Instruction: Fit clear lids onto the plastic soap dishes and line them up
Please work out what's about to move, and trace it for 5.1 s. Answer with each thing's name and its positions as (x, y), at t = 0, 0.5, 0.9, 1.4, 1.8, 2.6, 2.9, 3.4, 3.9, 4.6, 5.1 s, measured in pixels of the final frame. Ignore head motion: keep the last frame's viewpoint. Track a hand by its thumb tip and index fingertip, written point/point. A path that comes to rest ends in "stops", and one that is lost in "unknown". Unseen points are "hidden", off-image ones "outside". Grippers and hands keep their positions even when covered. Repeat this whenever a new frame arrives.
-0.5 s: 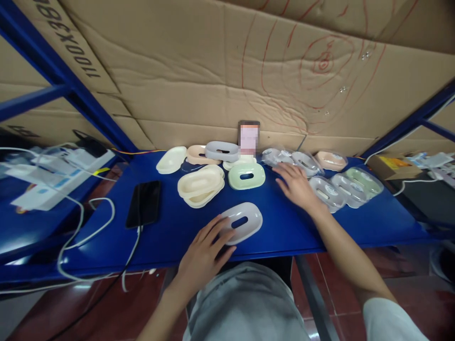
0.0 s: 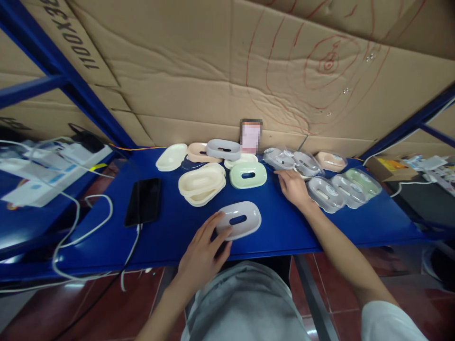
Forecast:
grey slotted soap dish insert: (238, 220) (238, 220) (236, 219) (226, 209) (243, 211) (243, 223) (244, 223) (239, 222) (243, 227) (386, 215) (384, 214)
green slotted soap dish insert: (248, 175) (254, 179) (292, 195) stops
cream soap dish base: (240, 161) (240, 161) (240, 163) (252, 208) (247, 226) (245, 232) (245, 233) hidden hidden hidden hidden
clear plastic lid: hidden hidden hidden (241, 166) (241, 166) (241, 168) (247, 182) (239, 217) (244, 224) (387, 212) (386, 212)
left hand: (226, 240)/(234, 230) (227, 241)/(234, 230) (225, 240)/(232, 228) (213, 235)/(218, 221) (230, 231)/(238, 219) (233, 239)/(236, 232) (234, 242)/(232, 222) (234, 239)/(227, 207) (235, 244)/(232, 214) (232, 238)/(237, 220) (232, 237)/(237, 225)
right hand: (279, 177)/(272, 172) (263, 192)/(260, 186) (252, 172)/(249, 166) (260, 221)/(256, 218) (261, 231)/(255, 212) (246, 183)/(245, 166) (253, 194)/(251, 180) (261, 233)/(246, 223) (253, 246)/(244, 223) (370, 216)/(397, 213) (294, 174)/(289, 169)

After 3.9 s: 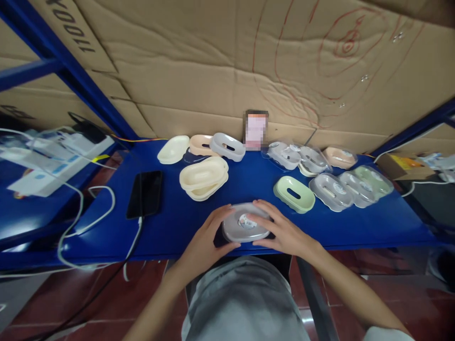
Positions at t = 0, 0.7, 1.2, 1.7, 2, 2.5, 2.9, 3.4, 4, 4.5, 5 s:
grey slotted soap dish insert: (245, 224) (396, 216) stops
clear plastic lid: (246, 221) (397, 213) stops
grey slotted soap dish insert: (284, 154) (284, 154) (284, 154) (289, 155) (287, 161) (303, 155) (257, 182) (246, 192) (236, 214) (239, 217) (233, 216)
clear plastic lid: hidden hidden hidden (281, 167) (281, 167) (266, 180) (267, 179) (269, 177) (269, 177) (265, 178) (234, 211)
cream soap dish base: (203, 175) (203, 175) (203, 175) (203, 175) (203, 175) (203, 175) (203, 172) (224, 218) (234, 226) (238, 228) hidden
left hand: (237, 240)/(234, 209) (234, 233)/(239, 216) (234, 233)/(239, 221) (242, 228)/(247, 217) (262, 187)/(267, 174) (252, 191)/(258, 181) (198, 184)/(197, 180) (211, 238)/(219, 232) (225, 233)/(233, 218) (226, 234)/(229, 217) (227, 232)/(214, 203)
right hand: (255, 243)/(246, 219) (378, 216)/(409, 214) (300, 171)/(295, 165) (293, 163)/(292, 162) (291, 164)/(288, 164) (309, 153)/(308, 154) (266, 192)/(264, 190) (249, 209)/(248, 202) (244, 232)/(241, 226) (265, 190)/(265, 170) (243, 232)/(231, 209)

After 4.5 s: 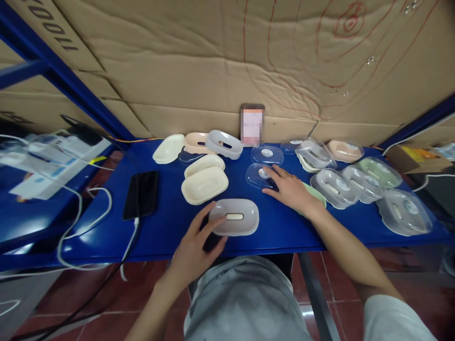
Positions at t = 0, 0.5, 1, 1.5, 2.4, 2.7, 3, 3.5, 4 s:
green slotted soap dish insert: (313, 197) (313, 197) (313, 197) (313, 197) (313, 197) (313, 197) (260, 187) (267, 176) (247, 199)
grey slotted soap dish insert: (234, 217) (227, 216) (229, 216) (386, 239) (368, 220) stops
clear plastic lid: (262, 175) (228, 211) (229, 212) (388, 236) (371, 217) stops
cream soap dish base: (205, 186) (205, 186) (205, 186) (205, 186) (210, 185) (216, 183) (222, 182) (251, 201) (234, 215)
left hand: (222, 234)/(225, 217) (223, 232)/(208, 203) (223, 232)/(210, 204) (273, 225)/(287, 207) (220, 178)/(220, 168) unknown
right hand: (264, 188)/(263, 167) (239, 233)/(226, 209) (240, 232)/(225, 207) (373, 253)/(403, 238) (368, 239)/(400, 229) (298, 222)/(292, 207) (260, 201)/(254, 182) (264, 191)/(259, 181) (248, 223)/(237, 210)

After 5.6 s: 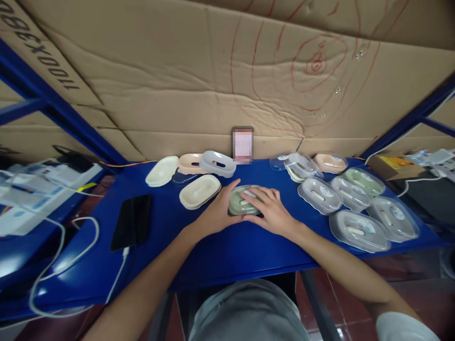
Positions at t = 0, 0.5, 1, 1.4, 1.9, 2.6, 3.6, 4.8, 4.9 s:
green slotted soap dish insert: (245, 202) (245, 205) (247, 204) (321, 169) (344, 163) (348, 167) stops
clear plastic lid: (246, 198) (246, 201) (248, 201) (322, 166) (345, 160) (350, 164) stops
grey slotted soap dish insert: (303, 166) (303, 166) (303, 166) (303, 166) (303, 166) hidden (262, 191) (251, 197) (249, 200)
cream soap dish base: (296, 176) (296, 176) (296, 176) (296, 176) (296, 176) hidden (258, 215) (251, 213) (250, 213)
clear plastic lid: hidden hidden hidden hidden (305, 163) hidden (271, 182) stops
grey soap dish with clear lid: (319, 195) (319, 195) (319, 195) (319, 195) (319, 195) (319, 195) (311, 199) (291, 167) (291, 167)
left hand: (247, 217)/(240, 181) (243, 222)/(246, 188) (245, 219)/(246, 190) (250, 214)/(248, 184) (248, 214)/(252, 204) (247, 216)/(253, 208) (250, 223)/(254, 213) (246, 219)/(250, 209) (245, 219)/(249, 209)
right hand: (244, 218)/(241, 196) (251, 218)/(239, 205) (252, 220)/(242, 196) (316, 182)/(323, 161) (342, 165)/(348, 154) unknown

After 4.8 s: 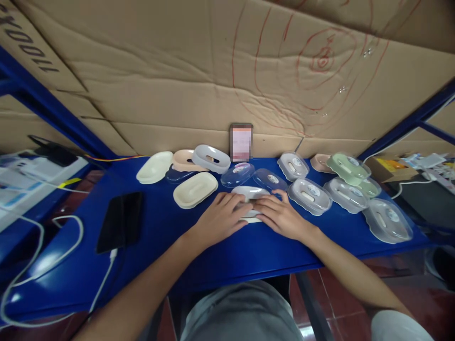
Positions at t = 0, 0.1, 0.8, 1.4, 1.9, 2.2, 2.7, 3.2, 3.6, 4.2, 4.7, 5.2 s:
cream soap dish base: (196, 189) (196, 189) (196, 189) (196, 189) (196, 189) (196, 189) (196, 189) (216, 193) (220, 198) (220, 200) (244, 200) (240, 201)
grey slotted soap dish insert: (250, 197) (248, 200) (247, 204) (245, 206) (292, 165) (313, 162) (309, 162) (312, 166) stops
clear plastic lid: (269, 179) (269, 179) (268, 182) (247, 202) (293, 162) (314, 160) (311, 160) (314, 164) stops
clear plastic lid: (237, 174) (237, 174) (237, 174) (237, 174) (237, 176) (239, 179) (244, 199) (253, 194) (261, 190) (261, 189) (262, 171) (261, 171)
grey slotted soap dish insert: (211, 158) (211, 158) (211, 158) (211, 158) (211, 158) (211, 158) (211, 158) (211, 158) (209, 161) (223, 195) (245, 195) (239, 194)
left hand: (245, 220)/(249, 209) (243, 219)/(247, 209) (239, 223)/(241, 186) (239, 222)/(244, 189) (239, 208)/(241, 186) (237, 207)/(241, 190) (235, 208)/(233, 203) (216, 206)/(222, 197) (211, 171)/(218, 163) (221, 206)/(226, 194) (241, 209)/(243, 196) (230, 207)/(232, 188)
right hand: (258, 214)/(249, 208) (255, 219)/(244, 213) (266, 196)/(262, 179) (254, 222)/(240, 207) (292, 176)/(292, 160) (311, 164)/(318, 154) (307, 165)/(317, 153) (257, 209)/(249, 197) (255, 203)/(248, 191) (258, 200)/(252, 183) (263, 196)/(252, 182) (258, 198)/(257, 178)

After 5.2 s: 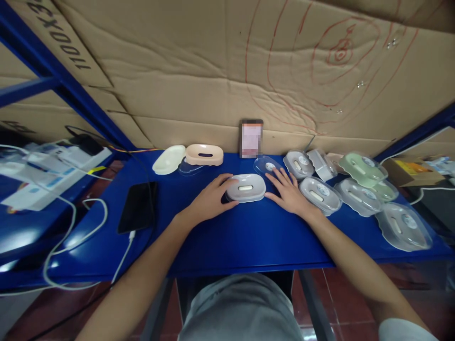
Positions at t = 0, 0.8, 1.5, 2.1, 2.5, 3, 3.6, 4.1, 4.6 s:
clear plastic lid: (269, 167) (250, 189) (253, 185) (276, 169) stops
grey slotted soap dish insert: (246, 188) (249, 193) (252, 188) (275, 172) stops
pink slotted soap dish insert: (204, 154) (204, 154) (204, 154) (241, 189) (253, 188) (252, 184) (239, 190) (240, 194) (241, 193)
cream soap dish base: (169, 159) (169, 159) (169, 159) (169, 159) (170, 160) (237, 195) (241, 203) stops
left hand: (236, 201)/(239, 182) (242, 206)/(242, 178) (236, 193)/(237, 171) (212, 176)/(215, 167) (176, 170)/(174, 166) (226, 205)/(230, 191) (231, 207)/(233, 179) (229, 210)/(233, 181) (201, 179)/(192, 165)
right hand: (265, 194)/(264, 174) (256, 203)/(249, 187) (258, 198)/(255, 183) (252, 207)/(245, 192) (255, 204)/(253, 195) (263, 197)/(256, 192) (253, 204)/(242, 197) (251, 209)/(241, 203) (253, 209)/(246, 199)

